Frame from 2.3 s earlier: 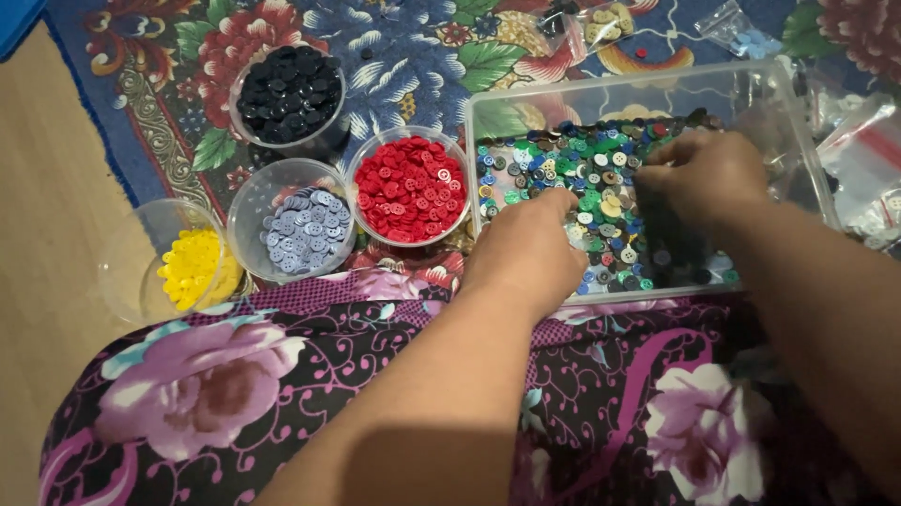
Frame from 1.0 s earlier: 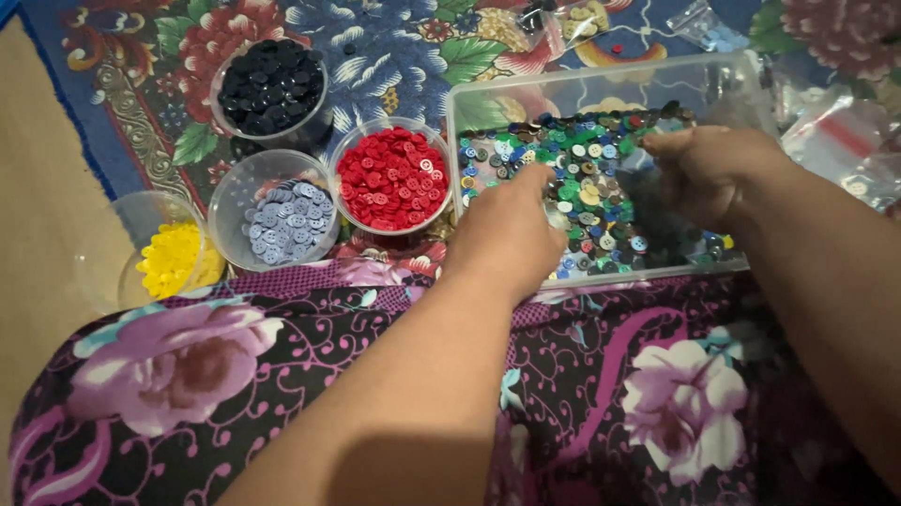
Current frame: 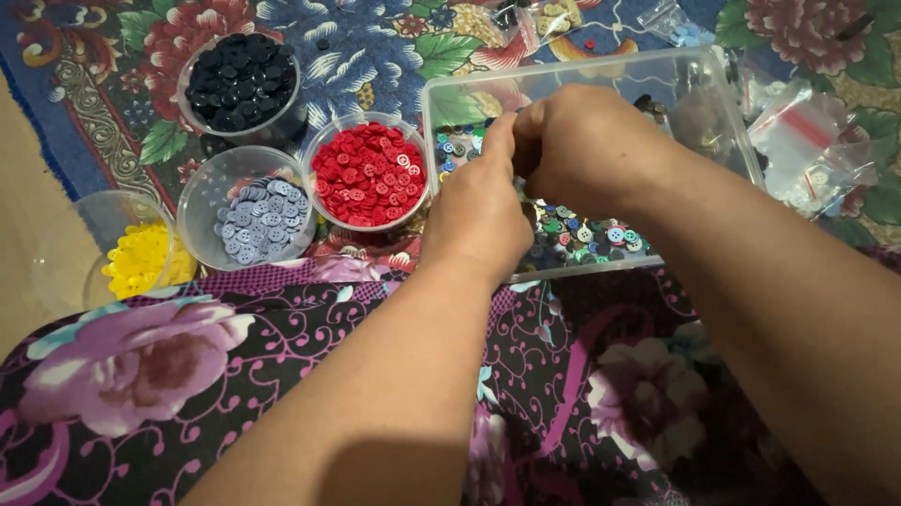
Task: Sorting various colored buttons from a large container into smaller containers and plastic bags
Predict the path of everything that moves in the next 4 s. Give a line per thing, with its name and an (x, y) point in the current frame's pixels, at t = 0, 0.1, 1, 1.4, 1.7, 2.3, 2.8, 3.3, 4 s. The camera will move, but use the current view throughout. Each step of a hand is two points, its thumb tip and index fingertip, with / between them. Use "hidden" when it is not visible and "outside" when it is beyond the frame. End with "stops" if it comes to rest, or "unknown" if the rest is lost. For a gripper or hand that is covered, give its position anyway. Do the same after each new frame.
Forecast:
left hand: (502, 212)/(518, 121) (502, 211)/(515, 121) (513, 213)/(511, 168) (516, 221)/(518, 171) (518, 223)/(521, 179) (519, 228)/(523, 184) stops
right hand: (551, 188)/(520, 171) (554, 184)/(520, 172) (604, 167)/(615, 164) (593, 183)/(604, 182) (618, 159)/(615, 144) (609, 159)/(607, 153) (596, 170)/(603, 167) (586, 175)/(593, 164) (623, 147)/(627, 153)

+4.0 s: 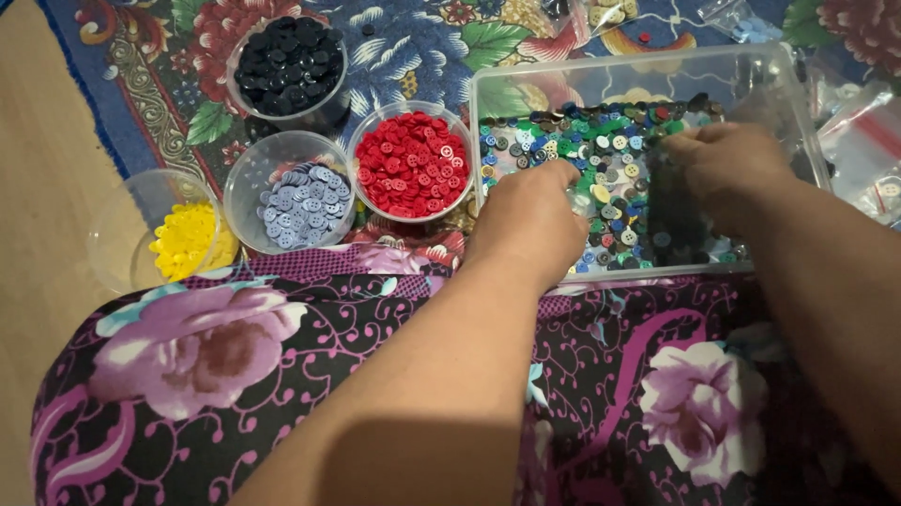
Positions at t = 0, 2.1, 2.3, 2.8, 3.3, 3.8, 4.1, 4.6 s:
left hand: (572, 226)/(571, 180) (574, 227)/(577, 180) (575, 226)/(578, 180) (574, 225)/(575, 172) (568, 215)/(567, 150) (554, 208)/(559, 126) (552, 212)/(556, 120) (558, 215)/(557, 118)
right hand: (674, 141)/(677, 148) (696, 154)/(698, 144) (643, 181)/(650, 181) (647, 203)/(656, 197) (658, 151)/(664, 154) (602, 191)/(580, 184) (606, 190)/(572, 178) (613, 181)/(572, 171)

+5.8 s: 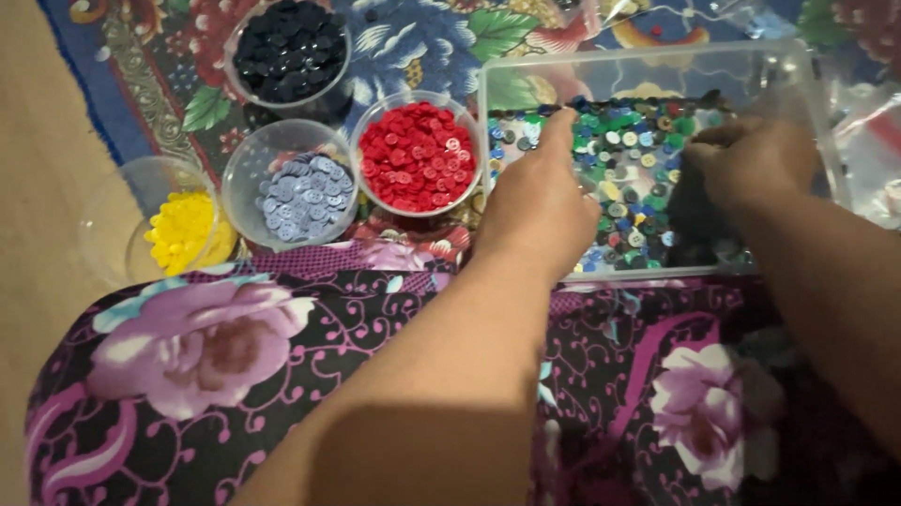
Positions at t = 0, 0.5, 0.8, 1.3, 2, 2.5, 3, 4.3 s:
left hand: (573, 207)/(563, 116) (573, 207)/(563, 126) (573, 208)/(565, 134) (575, 208)/(571, 137) (579, 208)/(571, 139) (579, 210)/(572, 142) (584, 211)/(573, 143) (582, 214)/(573, 151)
right hand: (695, 154)/(701, 146) (740, 133)/(733, 137) (710, 140)/(718, 134) (730, 138)/(726, 143) (721, 155)/(718, 154) (692, 165)/(698, 165) (700, 128)/(708, 148) (733, 119)/(737, 114)

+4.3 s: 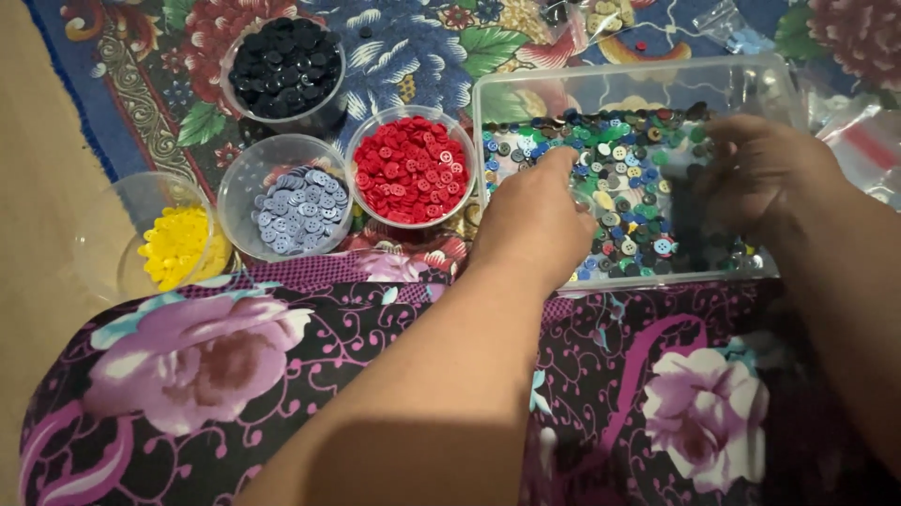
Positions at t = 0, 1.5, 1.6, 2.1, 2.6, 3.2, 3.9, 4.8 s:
left hand: (576, 222)/(566, 160) (577, 222)/(571, 162) (578, 224)/(571, 161) (583, 222)/(572, 152) (581, 219)/(570, 147) (582, 214)/(573, 143) (587, 219)/(575, 153) (574, 217)/(569, 139)
right hand: (720, 128)/(725, 123) (714, 178)/(722, 179) (707, 197)/(712, 201) (678, 195)/(686, 192) (708, 188)/(720, 194) (692, 202)/(703, 203) (753, 112)/(754, 115) (630, 166)/(634, 161)

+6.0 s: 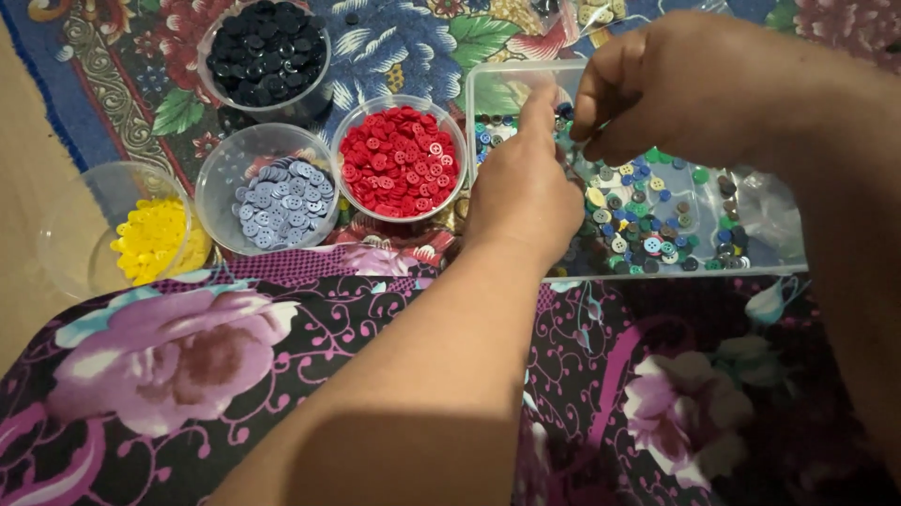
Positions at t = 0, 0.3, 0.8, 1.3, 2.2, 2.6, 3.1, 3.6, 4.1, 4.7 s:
small clear plastic bag: (574, 160) (576, 158) (579, 167) (584, 166) (589, 183) (589, 220) (547, 196) (552, 185) (547, 188) (548, 194)
left hand: (551, 189)/(551, 88) (551, 189)/(552, 92) (572, 192)/(563, 95) (575, 185)/(557, 97) (575, 175)/(564, 139) (591, 206)/(579, 206) (541, 205)/(522, 198) (520, 187)/(521, 193) (518, 200)/(519, 199) (514, 200)/(518, 198)
right hand: (612, 161)/(593, 144) (620, 144)/(604, 136) (592, 178)/(595, 179) (637, 131)/(635, 124) (648, 117)/(645, 137) (636, 197)/(623, 194) (618, 212)/(601, 199) (559, 160)/(555, 152) (603, 163)/(604, 171) (564, 193)/(553, 176)

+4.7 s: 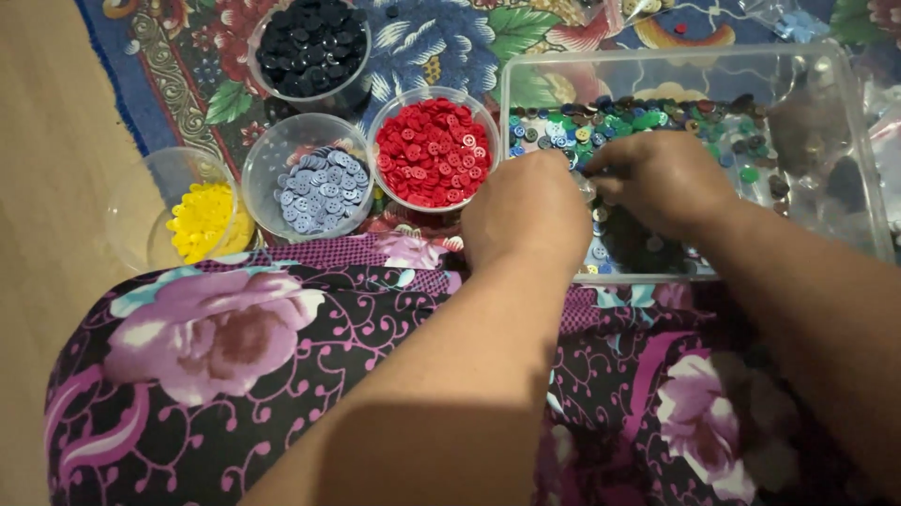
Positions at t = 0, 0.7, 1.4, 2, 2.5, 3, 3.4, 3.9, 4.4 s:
right hand: (602, 188)/(592, 170) (629, 169)/(627, 162) (624, 164)/(622, 157) (602, 177)/(596, 164) (668, 108)/(653, 107) (600, 203)/(587, 178) (596, 208)/(580, 178) (637, 135)/(626, 135) (591, 193)/(573, 168)

